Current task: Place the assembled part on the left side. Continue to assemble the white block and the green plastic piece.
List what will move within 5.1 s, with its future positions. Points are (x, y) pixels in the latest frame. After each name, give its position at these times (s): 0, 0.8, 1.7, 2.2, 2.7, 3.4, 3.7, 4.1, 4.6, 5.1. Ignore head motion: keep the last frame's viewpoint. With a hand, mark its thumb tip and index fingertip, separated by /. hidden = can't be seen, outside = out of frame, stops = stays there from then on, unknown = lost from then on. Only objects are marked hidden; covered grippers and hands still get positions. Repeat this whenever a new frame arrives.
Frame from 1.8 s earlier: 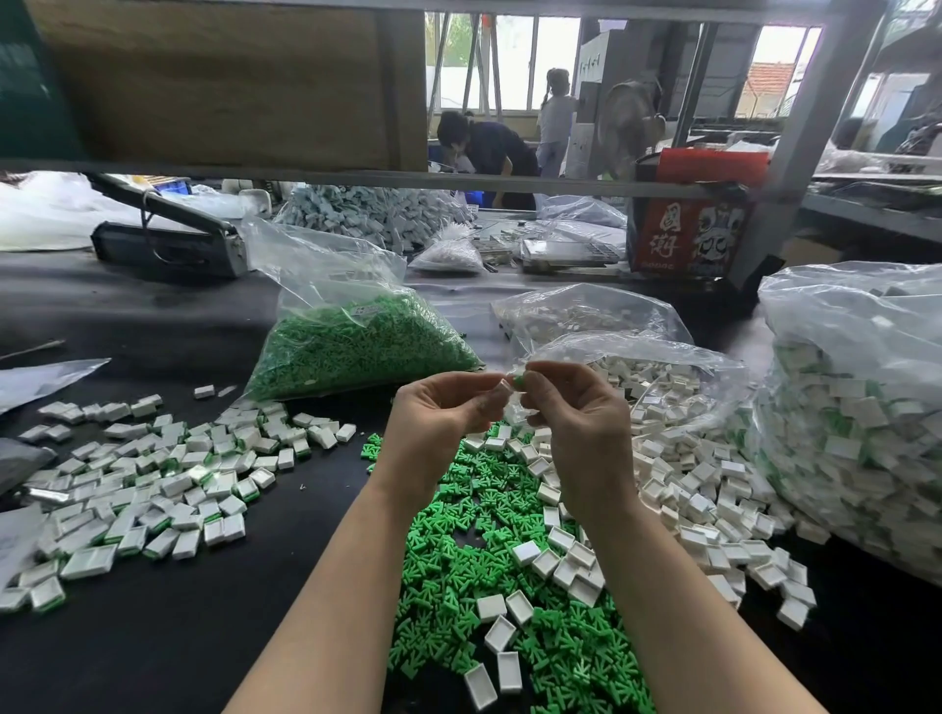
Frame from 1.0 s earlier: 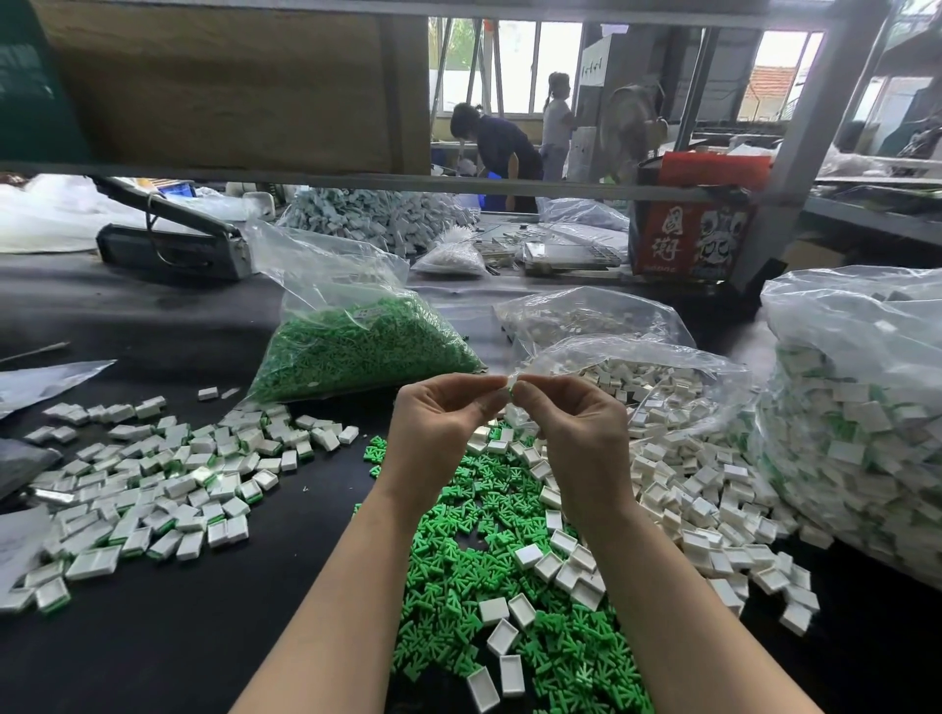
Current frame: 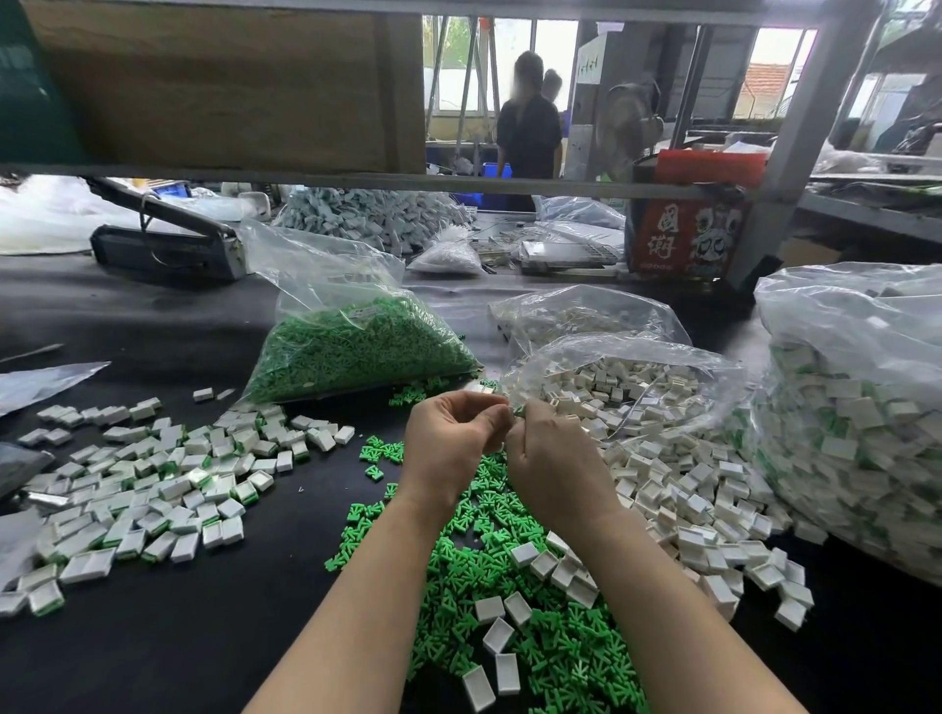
left hand: (509, 411)/(510, 409) (520, 413)/(519, 409) (525, 386)/(529, 378) (517, 391)/(527, 387) (524, 396)/(525, 405) (522, 400)/(515, 413) (518, 393)/(517, 405) (520, 383)/(528, 383) (343, 442)/(340, 430) (294, 449)/(293, 430)
right hand: (515, 416)/(517, 426) (513, 421)/(513, 433) (534, 367)/(484, 402) (511, 387)/(476, 395) (506, 396)/(481, 403) (504, 396)/(482, 410) (510, 380)/(485, 413) (521, 380)/(501, 406) (534, 399)/(519, 428) (525, 462)/(529, 462)

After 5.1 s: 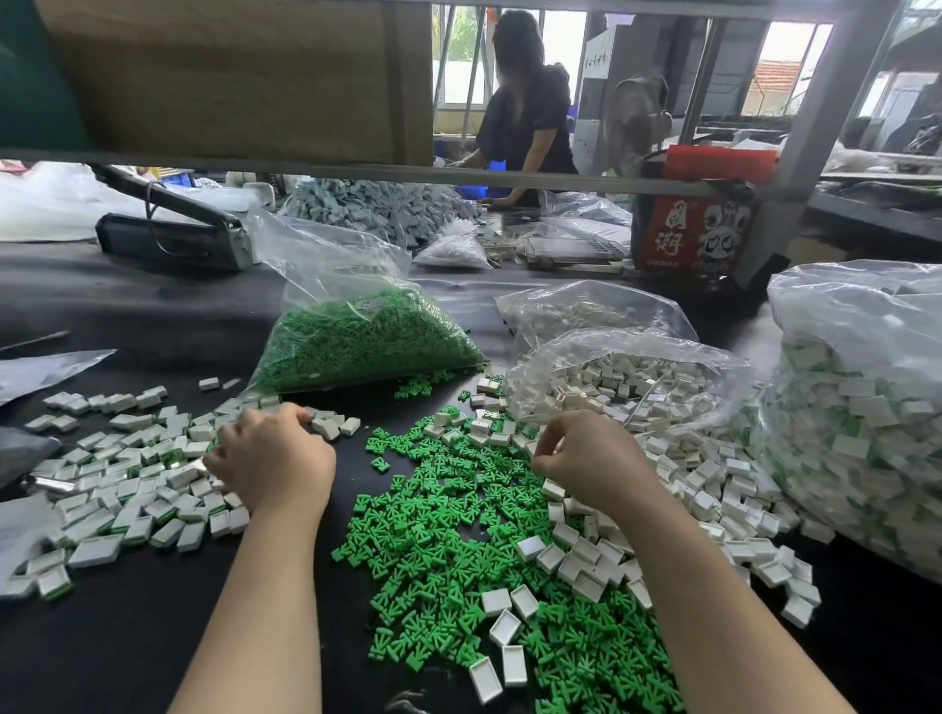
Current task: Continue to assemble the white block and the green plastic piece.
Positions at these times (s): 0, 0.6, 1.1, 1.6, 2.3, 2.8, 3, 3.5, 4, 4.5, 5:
small white plastic block: hidden hidden (500, 419) (479, 384) (476, 376) (497, 376) (505, 381) (505, 386) (510, 382) (507, 386) (508, 394)
small green plastic piece: hidden hidden hidden hidden (521, 384) (515, 364) (512, 378) (514, 385) (518, 381) (514, 386) (513, 396)
left hand: (301, 439)/(299, 420) (534, 426)/(522, 451) (498, 411)/(494, 424) (493, 400)/(472, 365) (480, 385)/(480, 362) (490, 387)/(489, 364) (501, 394)/(498, 370) (512, 401)/(507, 384) (518, 394)/(511, 376) (515, 397)/(508, 382) (509, 398)/(509, 386)
right hand: (532, 456)/(536, 456) (515, 437)/(525, 428) (498, 423)/(510, 406) (474, 496)/(481, 459) (532, 389)/(525, 378) (518, 378)/(521, 370) (511, 395)/(504, 367) (524, 380)/(527, 379) (530, 378)/(535, 378) (521, 386)/(526, 387) (523, 397)/(518, 432)

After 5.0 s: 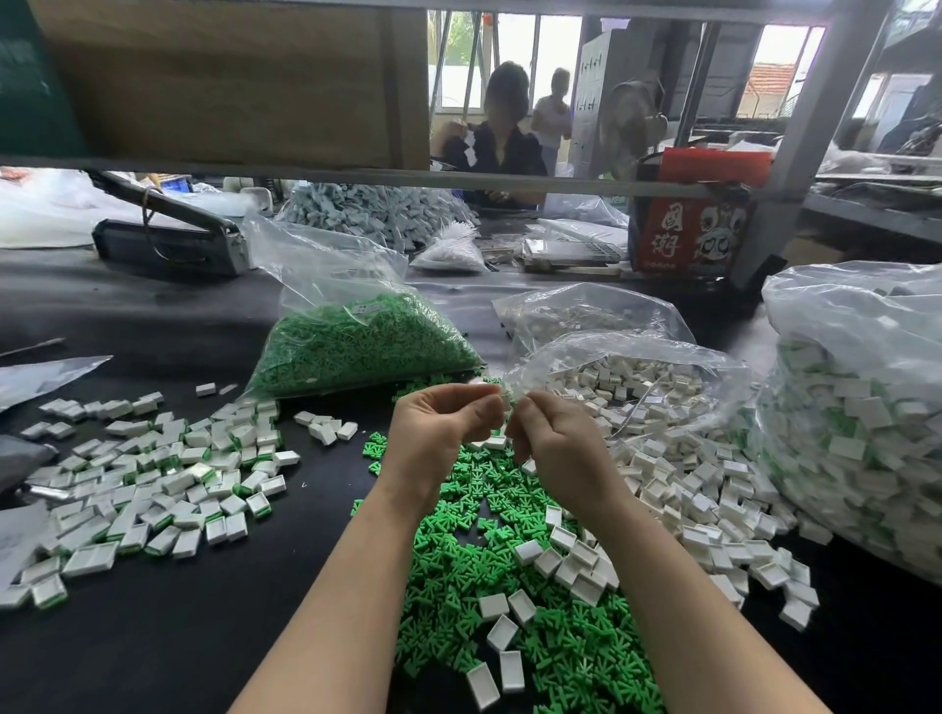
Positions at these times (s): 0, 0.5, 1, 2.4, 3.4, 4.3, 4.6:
small white plastic block: (503, 397) (508, 402) (508, 416) (526, 398) (531, 396) hidden hidden
small green plastic piece: (509, 399) (512, 405) (511, 417) (529, 390) (532, 390) hidden hidden
left hand: (505, 402)/(505, 390) (505, 403)/(508, 403) (502, 406)/(496, 442) (532, 399)/(535, 439) (525, 392)/(538, 388) (522, 394)/(536, 401) (520, 399)/(533, 404)
right hand: (519, 401)/(514, 436) (515, 410)/(520, 440) (512, 419)/(532, 446) (536, 381)/(515, 442) (529, 384)/(499, 388) (519, 386)/(521, 432) (519, 392)/(527, 436)

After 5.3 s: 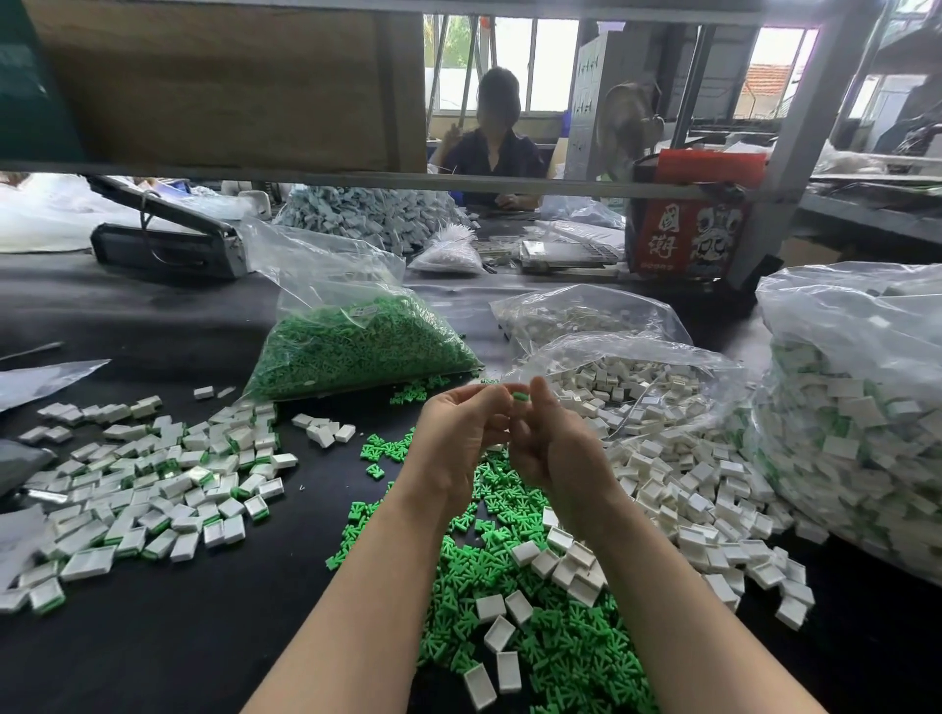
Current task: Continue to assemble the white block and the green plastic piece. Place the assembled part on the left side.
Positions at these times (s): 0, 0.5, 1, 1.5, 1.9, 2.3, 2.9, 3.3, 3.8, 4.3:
small white plastic block: hidden hidden hidden hidden (494, 409) (498, 402) (494, 393) (480, 388) (490, 386) (508, 389)
small green plastic piece: hidden hidden hidden hidden hidden hidden hidden (506, 412) (513, 392) (523, 384)
left hand: (513, 404)/(533, 398) (520, 398)/(526, 392) (320, 446)/(328, 438) (308, 436)/(313, 419) (491, 410)/(485, 404) (506, 410)/(499, 400) (506, 401)/(499, 387) (478, 389)/(479, 381) (495, 393)/(489, 383) (517, 395)/(510, 392)
right hand: (528, 379)/(502, 426) (525, 383)/(513, 432) (530, 406)/(526, 443) (541, 452)/(504, 436) (509, 423)/(506, 410) (503, 418)/(504, 402) (493, 473)/(486, 473) (507, 416)/(508, 410) (523, 393)/(520, 387) (531, 386)/(534, 383)

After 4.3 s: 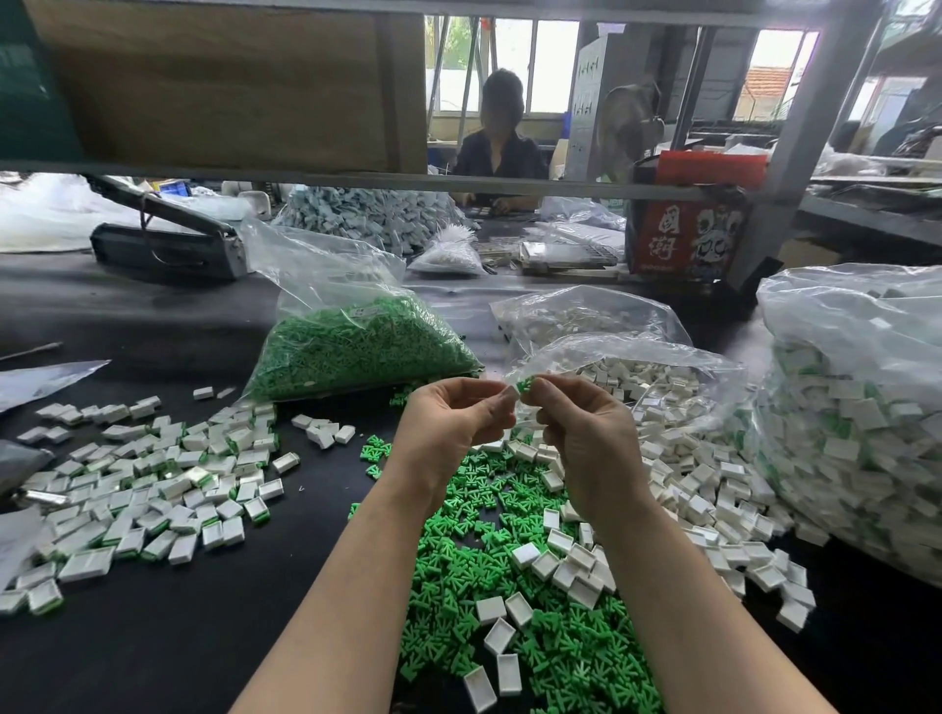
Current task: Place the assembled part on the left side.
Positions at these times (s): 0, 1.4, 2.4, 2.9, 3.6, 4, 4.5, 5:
small white plastic block: (509, 390) (511, 411) (491, 410) (483, 401) (506, 400) (506, 396) (507, 395) (503, 402)
small green plastic piece: (524, 386) (517, 413) (497, 409) (505, 404) (517, 398) (515, 396) (513, 393) (507, 400)
left hand: (518, 396)/(511, 393) (514, 416)/(513, 407) (489, 416)/(494, 417) (477, 410)/(485, 405) (512, 400)/(505, 398) (509, 396)/(506, 396) (506, 401)/(509, 398) (507, 410)/(503, 408)
right hand: (532, 387)/(535, 385) (518, 415)/(528, 443) (497, 409)/(507, 430) (518, 386)/(518, 424) (523, 373)/(531, 425) (521, 372)/(531, 424) (520, 374)/(528, 422) (511, 387)/(528, 431)

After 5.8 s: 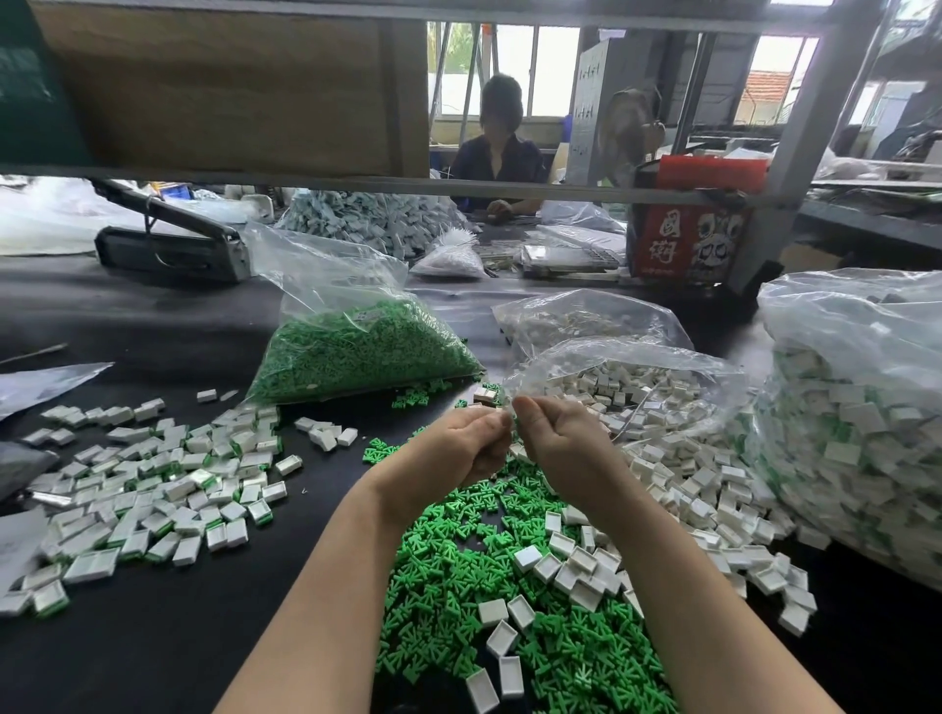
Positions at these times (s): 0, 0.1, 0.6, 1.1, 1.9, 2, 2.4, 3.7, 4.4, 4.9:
small white plastic block: (508, 414) (508, 414) (504, 420) (510, 415) (491, 424) (491, 423) (490, 426) (507, 435) (503, 417) (499, 420)
small green plastic piece: (512, 412) (511, 413) (506, 414) (513, 412) (503, 416) (503, 415) (499, 423) (511, 435) (509, 408) (502, 414)
left hand: (509, 414)/(499, 449) (511, 417)/(499, 450) (511, 427)/(495, 458) (517, 419)/(502, 451) (485, 420)/(475, 455) (486, 423)/(474, 455) (488, 424)/(467, 454) (509, 440)/(481, 463) (501, 417)/(495, 445) (502, 421)/(486, 452)
right hand: (510, 399)/(523, 442) (509, 401)/(519, 444) (505, 410)/(520, 452) (511, 403)/(524, 447) (501, 418)/(512, 440) (502, 416)/(510, 440) (500, 425)/(495, 439) (508, 452)/(502, 462) (513, 405)/(517, 435) (502, 416)/(504, 443)

